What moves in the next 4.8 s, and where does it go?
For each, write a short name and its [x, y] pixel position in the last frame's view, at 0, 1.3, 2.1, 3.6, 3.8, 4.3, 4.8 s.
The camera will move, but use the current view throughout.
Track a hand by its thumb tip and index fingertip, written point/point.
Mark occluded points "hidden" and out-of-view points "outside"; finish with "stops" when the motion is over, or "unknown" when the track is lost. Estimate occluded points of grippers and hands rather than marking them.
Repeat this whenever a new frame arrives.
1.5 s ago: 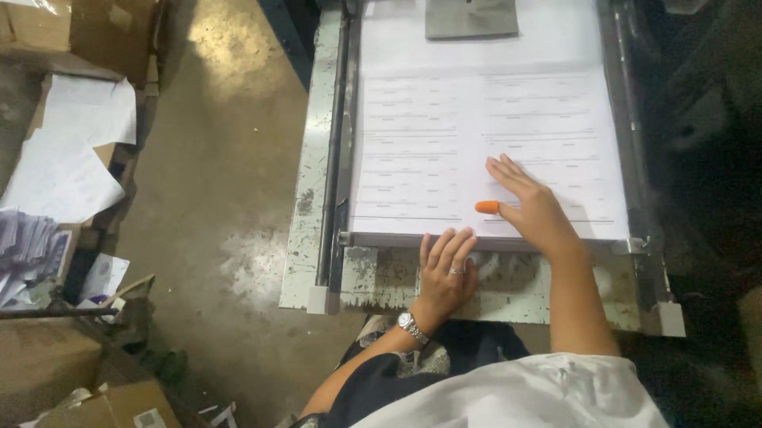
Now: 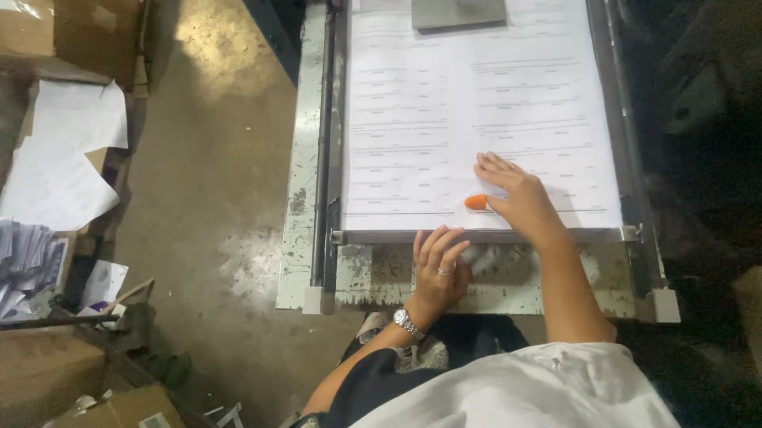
right hand: [487, 200]/[473, 169] [496, 217]/[477, 178] [497, 197]/[476, 175] [499, 210]/[481, 172] [496, 215]/[478, 180] [493, 202]/[477, 181] [501, 212]/[483, 171]

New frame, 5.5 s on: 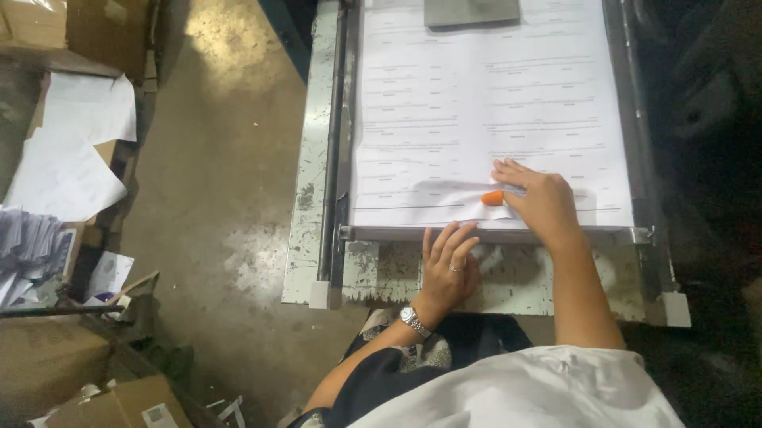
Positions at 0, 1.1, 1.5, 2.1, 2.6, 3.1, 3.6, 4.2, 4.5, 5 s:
printed paper sheet: hidden [487, 103] [480, 22] hidden hidden hidden hidden hidden hidden hidden
printed paper sheet: hidden hidden [487, 121] [486, 105] hidden hidden hidden hidden hidden hidden
printed paper sheet: hidden hidden hidden hidden hidden hidden [485, 105] [486, 104] [484, 67] hidden
printed paper sheet: hidden hidden hidden hidden hidden hidden hidden hidden [478, 195] [485, 104]
right hand: [505, 195]/[490, 175] [507, 192]/[494, 173] [508, 203]/[495, 165] [507, 197]/[495, 172] [503, 210]/[494, 172] [502, 195]/[494, 170] [505, 217]/[496, 169] [507, 192]/[494, 172] [504, 191]/[490, 164] [504, 210]/[488, 172]

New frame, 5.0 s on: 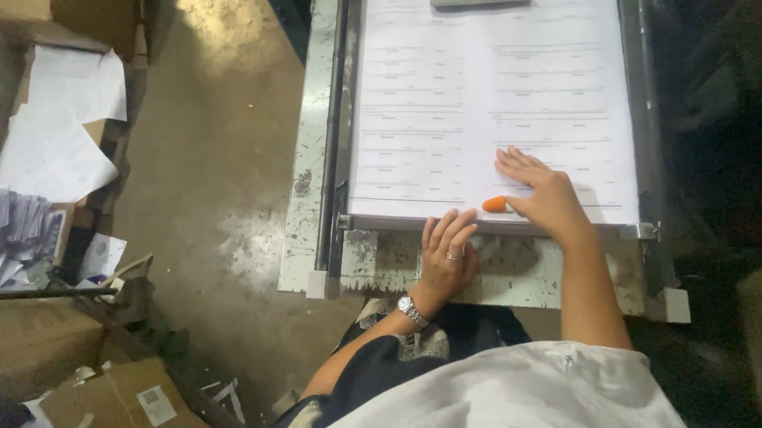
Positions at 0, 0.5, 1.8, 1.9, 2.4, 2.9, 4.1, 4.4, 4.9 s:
printed paper sheet: hidden hidden [493, 92] [493, 94] [493, 93] [497, 36] hidden hidden hidden
printed paper sheet: hidden hidden hidden hidden hidden [488, 161] [492, 92] [492, 93] hidden
right hand: [507, 203]/[492, 164] [507, 181]/[493, 165] [510, 180]/[498, 163] [510, 179]/[498, 164] [510, 193]/[498, 163] [524, 187]/[496, 160] [507, 199]/[494, 174] [506, 188]/[496, 172] [506, 208]/[494, 172]

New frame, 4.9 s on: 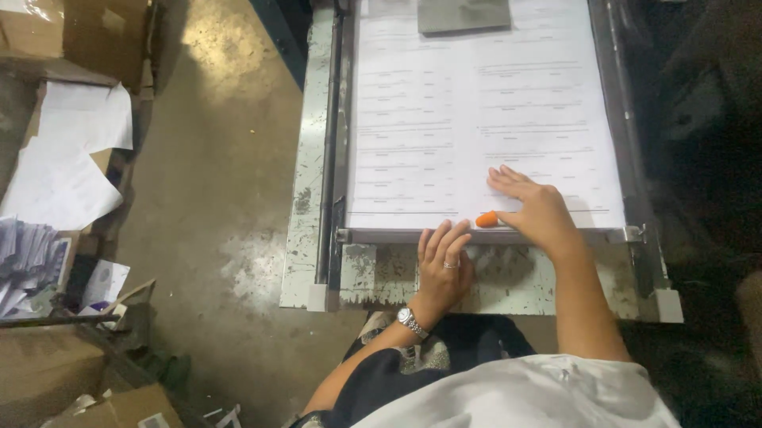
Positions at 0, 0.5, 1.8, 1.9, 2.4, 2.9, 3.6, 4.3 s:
right hand: [498, 215]/[484, 181] [497, 198]/[486, 181] [501, 212]/[484, 182] [498, 207]/[484, 181] [505, 214]/[488, 180] [500, 200]/[485, 182] [548, 194]/[539, 180] [513, 206]/[490, 168]

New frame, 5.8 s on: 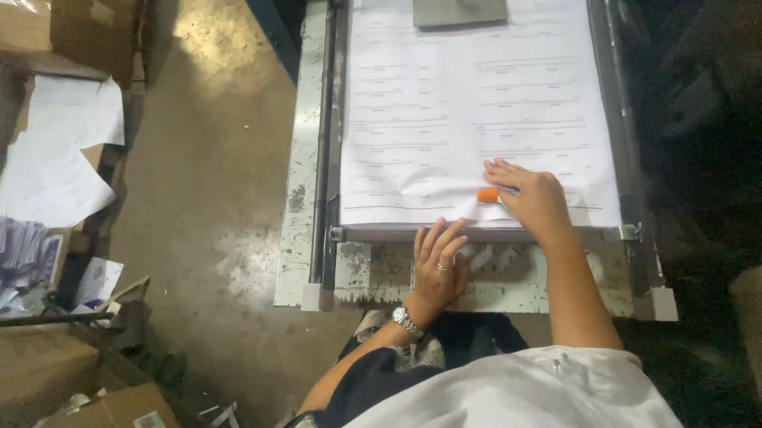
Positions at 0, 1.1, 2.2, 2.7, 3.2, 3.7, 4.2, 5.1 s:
printed paper sheet: hidden hidden hidden hidden [479, 102] [480, 102] [474, 32] hidden
printed paper sheet: hidden hidden hidden hidden hidden hidden [478, 131] [478, 99]
right hand: [500, 191]/[483, 176] [498, 206]/[482, 174] [499, 207]/[480, 176] [498, 194]/[481, 174] [497, 208]/[480, 171] [494, 186]/[480, 171] [496, 198]/[482, 158] [497, 179]/[483, 164]

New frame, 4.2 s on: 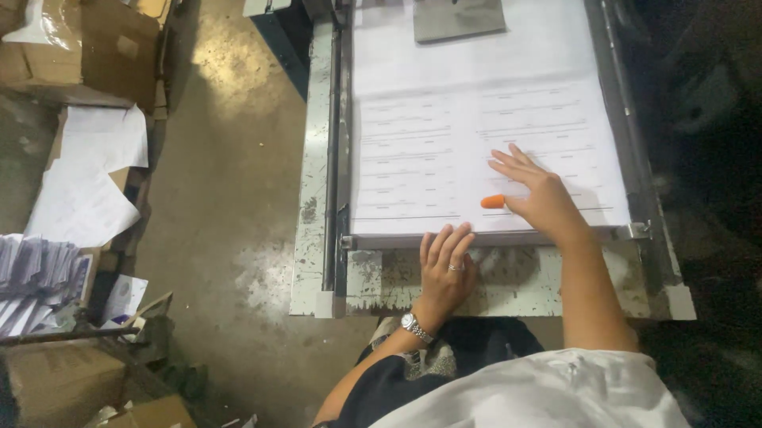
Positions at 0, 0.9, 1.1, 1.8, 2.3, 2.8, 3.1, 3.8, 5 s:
printed paper sheet: [481, 137] [480, 106] [479, 79] hidden hidden hidden hidden hidden hidden
printed paper sheet: hidden hidden [478, 201] [479, 111] hidden hidden hidden hidden hidden
right hand: [502, 201]/[486, 163] [503, 183]/[489, 169] [503, 187]/[486, 161] [498, 195]/[483, 171] [502, 214]/[487, 167] [501, 199]/[486, 172] [500, 194]/[485, 171] [502, 208]/[488, 174] [498, 195]/[486, 170]

